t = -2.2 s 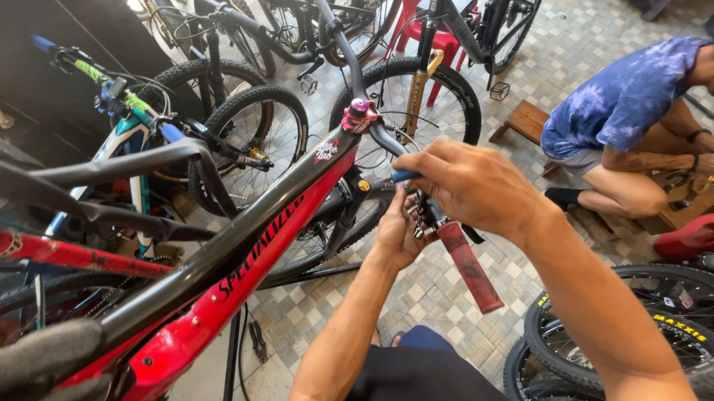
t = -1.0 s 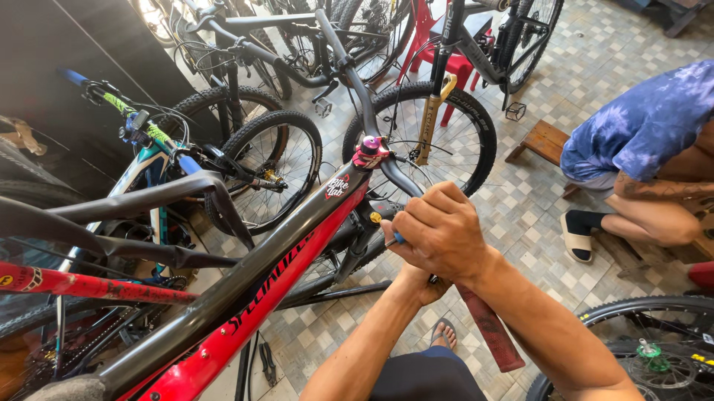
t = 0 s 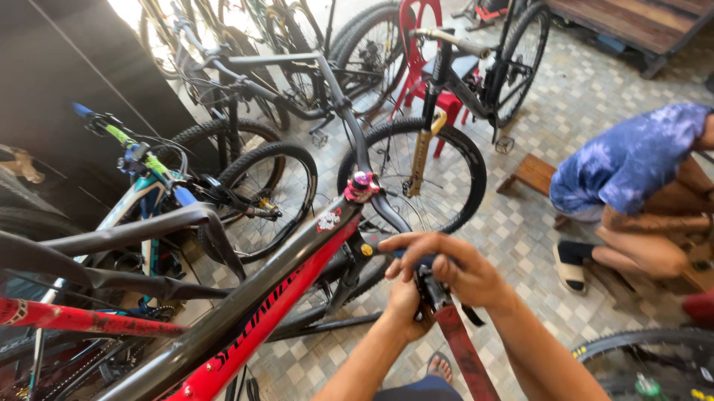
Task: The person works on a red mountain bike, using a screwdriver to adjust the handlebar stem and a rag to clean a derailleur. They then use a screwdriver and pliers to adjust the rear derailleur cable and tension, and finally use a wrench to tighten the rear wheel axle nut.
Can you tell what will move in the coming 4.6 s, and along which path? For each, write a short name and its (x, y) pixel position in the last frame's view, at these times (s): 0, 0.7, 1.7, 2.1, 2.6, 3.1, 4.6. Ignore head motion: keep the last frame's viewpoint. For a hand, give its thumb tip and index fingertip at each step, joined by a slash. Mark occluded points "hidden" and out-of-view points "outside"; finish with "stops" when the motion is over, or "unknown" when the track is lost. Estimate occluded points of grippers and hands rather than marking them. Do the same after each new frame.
blue T-handle hex key, longer: (406, 256) (394, 238) (418, 242) (401, 243) (407, 241) (424, 223) (698, 286)
black gear shifter: (423, 299) (416, 281) (422, 284) (424, 283) (422, 282) (420, 281) (395, 358)
left hand: (419, 262)/(433, 271) (409, 240)/(430, 256) (414, 247)/(432, 253) (422, 244)/(430, 254) (420, 242)/(435, 250) (418, 244)/(427, 248) (383, 321)/(417, 331)
right hand: (441, 263)/(407, 265) (416, 250)/(399, 233) (402, 262)/(410, 249) (413, 255)/(411, 248) (407, 258)/(412, 245) (407, 257)/(416, 242) (647, 301)/(631, 292)

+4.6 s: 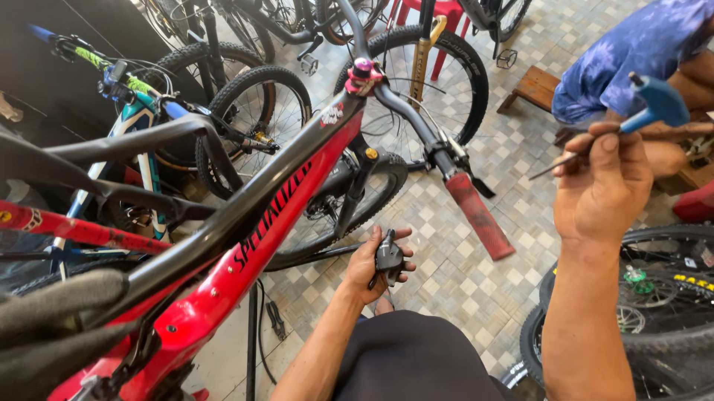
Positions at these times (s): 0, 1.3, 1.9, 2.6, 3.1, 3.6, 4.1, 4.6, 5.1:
blue T-handle hex key, longer: (655, 107) outside outside outside outside stops
black gear shifter: (388, 258) outside outside outside outside outside outside outside hidden
left hand: (372, 226)/(407, 232) outside outside outside outside outside outside outside unknown
right hand: (610, 140)/(597, 138) outside outside outside outside outside unknown

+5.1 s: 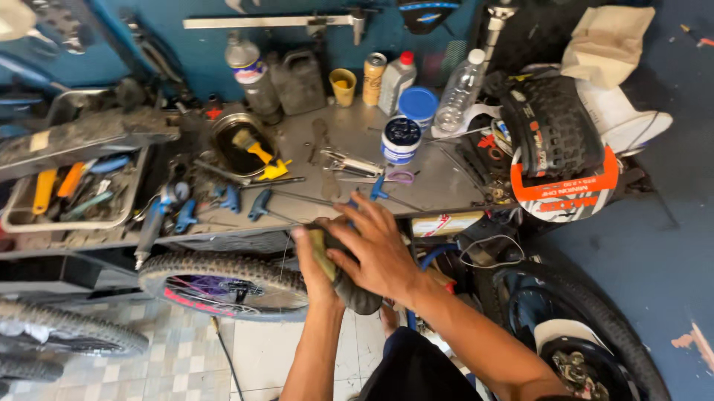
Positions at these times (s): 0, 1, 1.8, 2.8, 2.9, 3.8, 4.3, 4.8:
black gear shifter: (307, 236) (374, 160) (367, 155) hidden hidden hidden outside outside
green and black rag: (344, 271) (402, 193) (398, 189) (316, 174) (300, 201) outside outside outside
black smartphone: hidden (546, 27) (590, 67) (543, 58) (543, 58) hidden hidden hidden
left hand: (299, 235)/(330, 219) (383, 168)/(384, 163) (377, 159)/(379, 155) (275, 172)/(305, 167) (256, 200)/(285, 184) outside outside outside
right hand: (333, 253)/(324, 221) (534, 56)/(576, 23) (568, 82)/(624, 62) (314, 196)/(317, 168) (285, 192)/(293, 182) outside outside outside

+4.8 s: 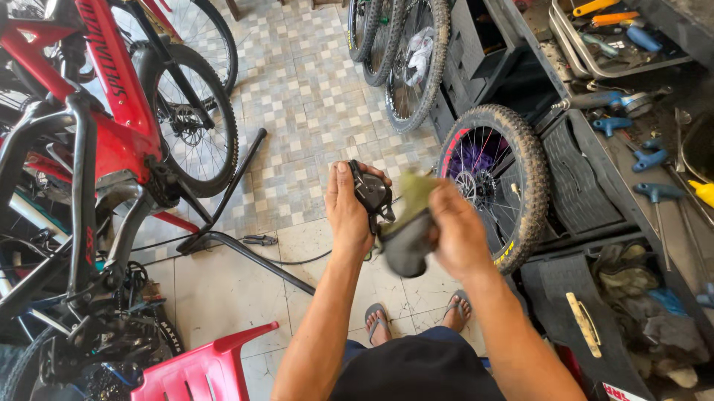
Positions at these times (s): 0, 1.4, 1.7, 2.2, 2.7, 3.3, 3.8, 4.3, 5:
black gear shifter: (373, 194) (363, 214) (377, 221) (433, 208) (481, 196) (568, 223) (567, 204) (505, 187) (387, 213)
green and black rag: (409, 224) (386, 244) (428, 223) (417, 228) (481, 258) outside outside stops
blue T-handle hex key, thin: (611, 125) (611, 125) (611, 125) (611, 125) (611, 125) (611, 125) (611, 125) (628, 110) (449, 177)
left hand: (340, 165)/(362, 171) (340, 178)/(355, 190) (350, 181)/(372, 196) (398, 194)/(425, 199) (470, 159)/(487, 181) (572, 190)/(580, 194) (555, 170)/(575, 175) (482, 156)/(510, 155) (362, 186)/(390, 186)
right hand: (440, 193)/(424, 186) (378, 242)/(375, 245) (414, 223)/(409, 213) (432, 192)/(444, 188) (563, 241)/(568, 233) outside (626, 181)/(632, 174) (604, 147)/(611, 147) (444, 198)/(441, 179)

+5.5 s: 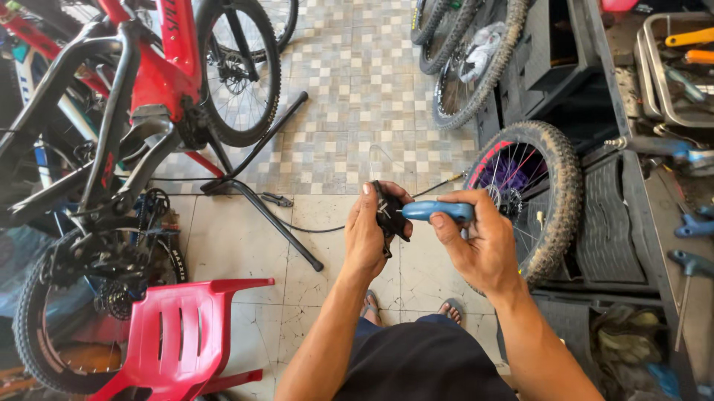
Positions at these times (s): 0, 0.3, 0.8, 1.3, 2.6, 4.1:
black gear shifter: (389, 215) (383, 220) (373, 229) (370, 254) (355, 265) (357, 257)
blue T-handle hex key, thin: (437, 211) (429, 215) (415, 229) (382, 255) (359, 254) (349, 244)
left hand: (363, 184)/(397, 195) (352, 189)/(391, 198) (357, 214)/(382, 211) (340, 222)/(370, 232) (341, 244)/(350, 246) (325, 230)/(352, 234)
right hand: (435, 218)/(445, 201) (428, 220)/(439, 201) (414, 229)/(419, 223) (372, 241)/(390, 233) (369, 243)/(378, 222) (387, 235)/(370, 236)

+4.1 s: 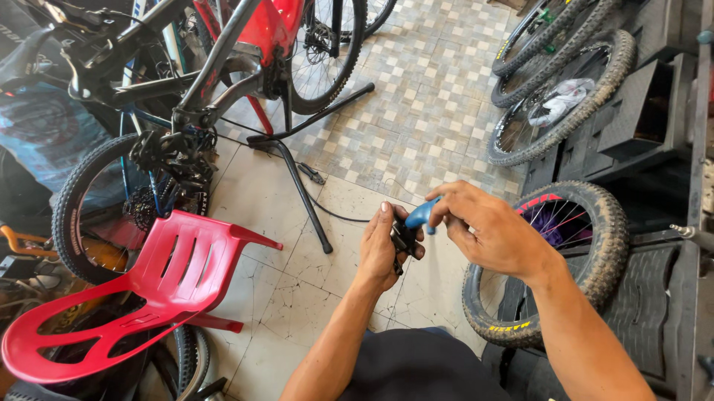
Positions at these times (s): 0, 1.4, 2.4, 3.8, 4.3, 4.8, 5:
black gear shifter: (403, 238) (544, 264) (433, 231) (640, 355) (669, 374) (702, 394) (703, 395)
blue T-handle hex key, thin: (424, 214) (709, 272) (498, 232) outside outside outside outside
left hand: (382, 203)/(404, 216) (559, 244)/(561, 248) (452, 223)/(451, 225) (652, 376)/(661, 354) (689, 376)/(696, 376) (712, 367)/outside (713, 372)/outside
right hand: (449, 224)/(434, 218) (604, 283)/(623, 261) (501, 216)/(507, 207) outside outside (691, 393)/outside (692, 396)/outside

